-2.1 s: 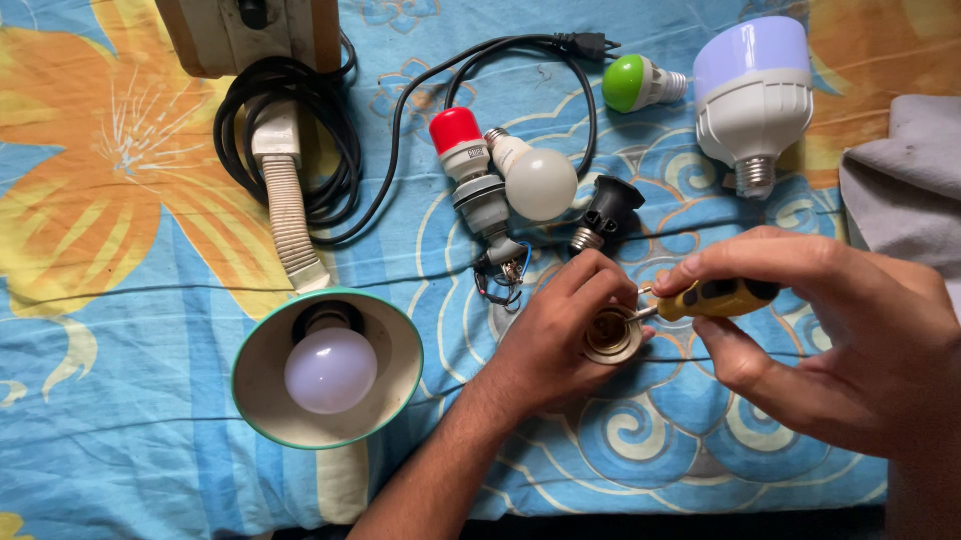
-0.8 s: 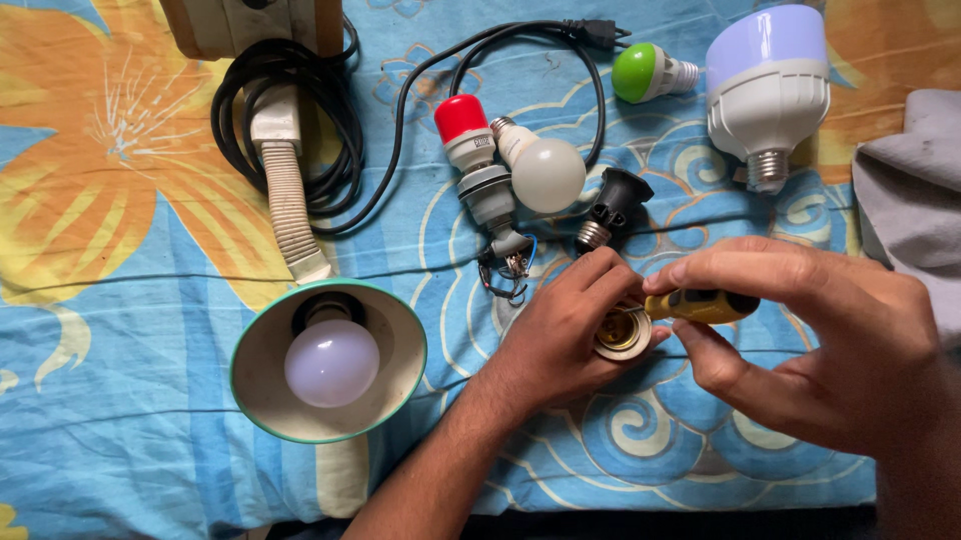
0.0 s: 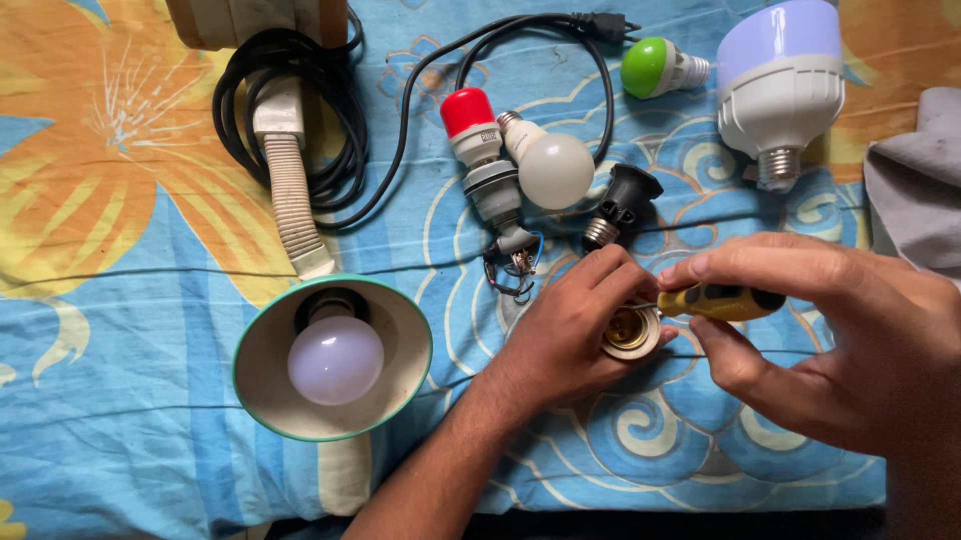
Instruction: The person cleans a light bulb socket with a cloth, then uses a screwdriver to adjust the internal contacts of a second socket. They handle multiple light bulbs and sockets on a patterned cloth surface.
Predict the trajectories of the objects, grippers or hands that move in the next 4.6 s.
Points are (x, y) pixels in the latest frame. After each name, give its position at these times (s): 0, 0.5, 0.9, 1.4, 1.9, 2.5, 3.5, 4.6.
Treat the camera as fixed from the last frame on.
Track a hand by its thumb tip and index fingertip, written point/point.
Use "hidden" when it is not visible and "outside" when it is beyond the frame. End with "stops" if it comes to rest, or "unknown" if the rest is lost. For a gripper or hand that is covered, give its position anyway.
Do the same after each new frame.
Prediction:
yellow and black screwdriver: (697, 301) (672, 312) (637, 311) (656, 293) (674, 291) (670, 317) (639, 336) (666, 311)
cream-rimmed bulb socket with plug pins: (629, 328) (629, 330) (625, 329) (623, 310) (629, 324) (628, 329) (621, 327) (630, 328)
left hand: (676, 343)/(653, 295) (658, 344)/(650, 283) (661, 346)/(655, 280) (642, 345)/(643, 271) (654, 353)/(621, 296) (655, 351)/(616, 297) (646, 348)/(611, 299) (651, 356)/(621, 298)
right hand: (687, 312)/(711, 247) (661, 332)/(660, 260) (638, 383)/(653, 305) (660, 314)/(671, 255) (673, 310)/(695, 244) (646, 335)/(668, 276) (634, 372)/(651, 319) (682, 341)/(717, 293)

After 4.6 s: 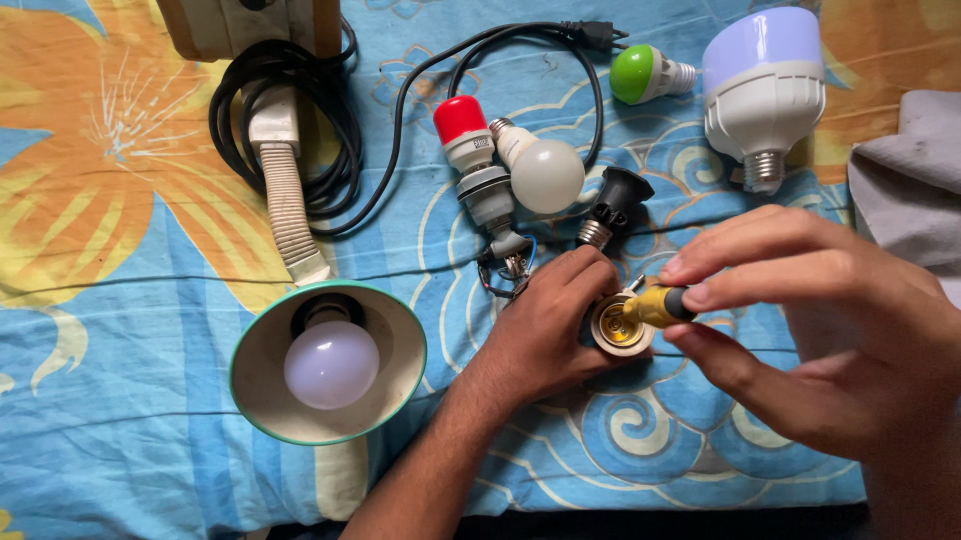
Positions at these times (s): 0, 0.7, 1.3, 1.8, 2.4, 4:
yellow and black screwdriver: (652, 306) (655, 307) (648, 311) (660, 297) (660, 280) (665, 289)
right hand: (667, 335)/(699, 287) (665, 341)/(696, 293) (654, 335)/(685, 293) (680, 309)/(713, 268) (656, 297)/(712, 261) (650, 311)/(700, 263)

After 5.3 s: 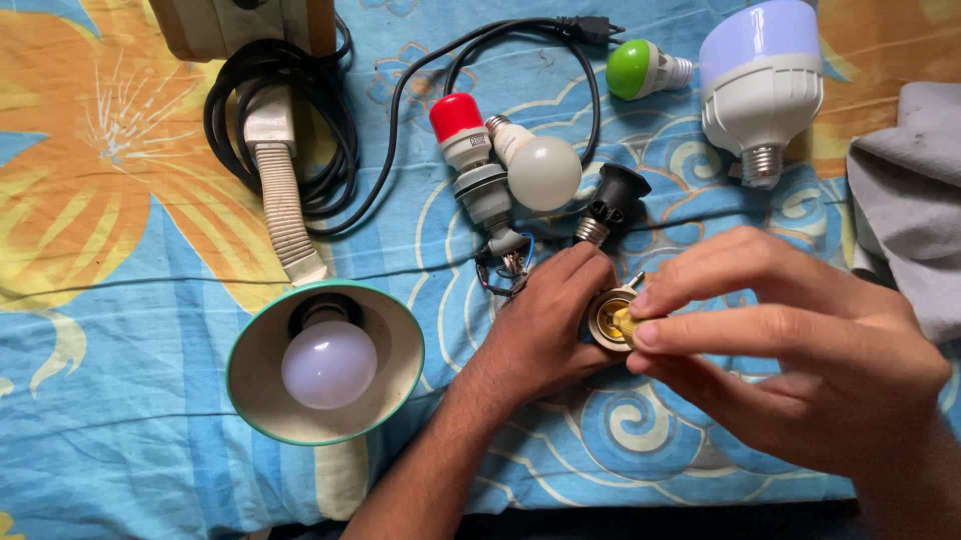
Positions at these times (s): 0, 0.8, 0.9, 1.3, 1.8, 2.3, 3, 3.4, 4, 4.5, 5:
yellow and black screwdriver: (631, 322) (647, 319) (648, 316) (647, 311) (642, 307) (643, 311) (656, 304) (660, 320) (649, 311) (661, 305) (648, 295)
right hand: (634, 358)/(649, 324) (672, 354)/(673, 301) (688, 345)/(678, 295) (658, 340)/(686, 297) (647, 346)/(656, 303) (669, 348)/(675, 291) (645, 334)/(699, 287) (674, 356)/(686, 301) (667, 332)/(686, 282) (636, 326)/(695, 272) (631, 318)/(674, 263)

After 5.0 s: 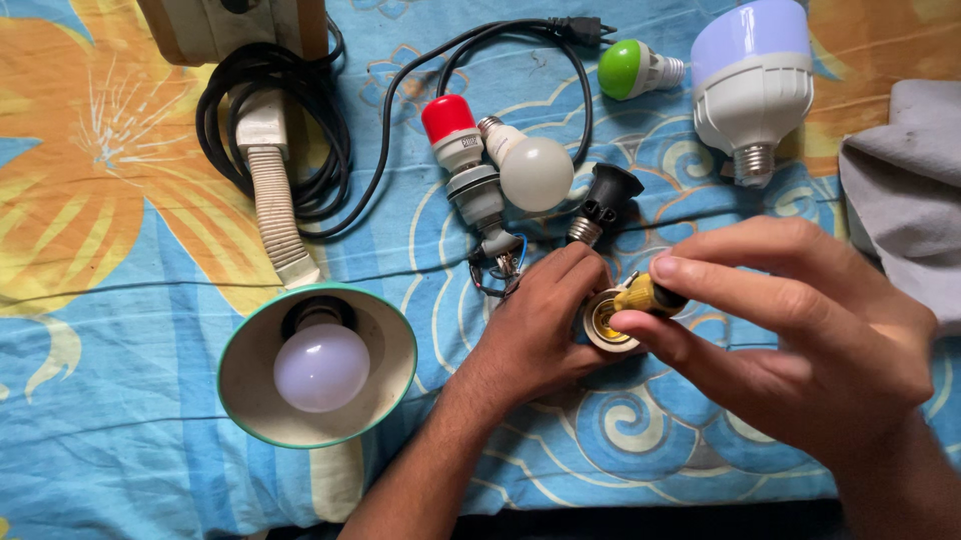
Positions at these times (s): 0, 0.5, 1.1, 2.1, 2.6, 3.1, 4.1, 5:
yellow and black screwdriver: (643, 295) (641, 298) (657, 293) (645, 297) (641, 308) (643, 314) (654, 292) (764, 262)
right hand: (626, 318)/(668, 263) (630, 319)/(671, 273) (692, 321)/(701, 262) (655, 329)/(681, 283) (652, 340)/(674, 288) (658, 341)/(682, 288) (682, 324)/(701, 278) (724, 249)/(741, 192)

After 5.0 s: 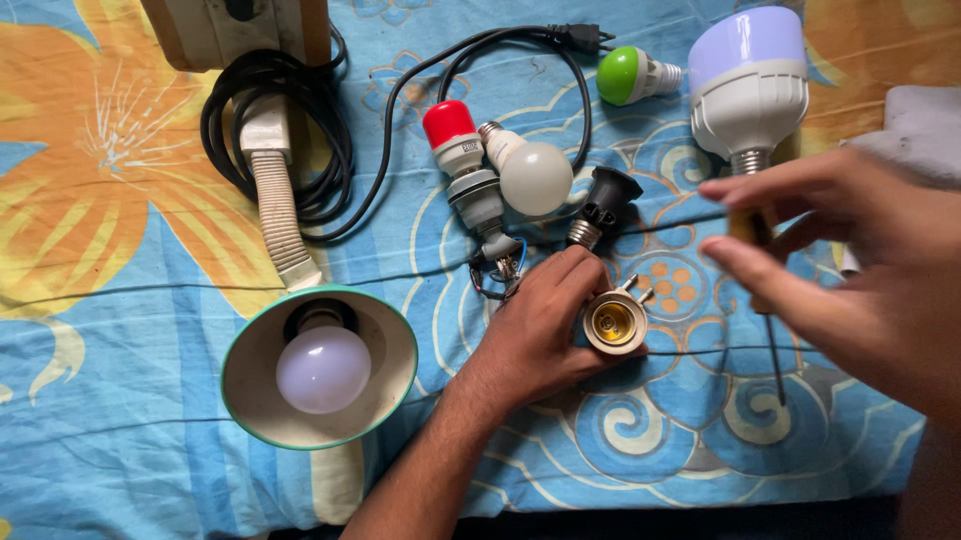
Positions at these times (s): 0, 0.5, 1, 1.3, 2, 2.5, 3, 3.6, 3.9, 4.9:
yellow and black screwdriver: (755, 270) (671, 281) (671, 281) (671, 281) (671, 281) (671, 281) (671, 281) (671, 281) (671, 281) (733, 263)
left hand: (641, 350)/(600, 303) (638, 351)/(601, 300) (624, 350)/(597, 295) (623, 351)/(602, 295) (627, 353)/(608, 299) (625, 348)/(608, 297) (628, 350)/(610, 298) (624, 348)/(612, 294) (625, 350)/(608, 299) (623, 352)/(621, 292)
right hand: (720, 255)/(737, 198) (649, 303)/(662, 268) (608, 327)/(623, 312) (603, 328)/(623, 311) (600, 330)/(626, 306) (601, 328)/(621, 295) (599, 334)/(619, 298) (602, 326)/(621, 280) (607, 331)/(622, 292) (720, 242)/(711, 179)

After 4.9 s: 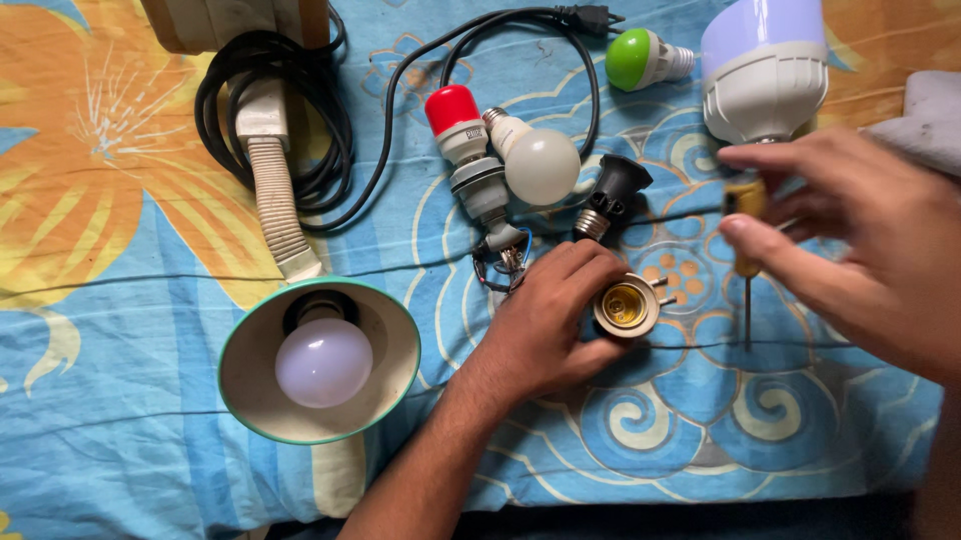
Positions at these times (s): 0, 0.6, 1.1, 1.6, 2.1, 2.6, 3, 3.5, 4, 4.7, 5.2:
yellow and black screwdriver: (746, 247) (689, 253) (678, 255) (678, 251) (678, 256) (673, 257) (669, 266) (662, 279) (621, 305) (637, 273) (642, 263)
right hand: (728, 230)/(719, 166) (683, 272)/(717, 199) (669, 272)/(699, 199) (671, 267)/(709, 195) (670, 273)/(704, 203) (665, 277)/(701, 203) (647, 293)/(693, 217) (629, 312)/(662, 235) (627, 313)/(622, 268) (625, 300)/(648, 255) (647, 283)/(669, 238)

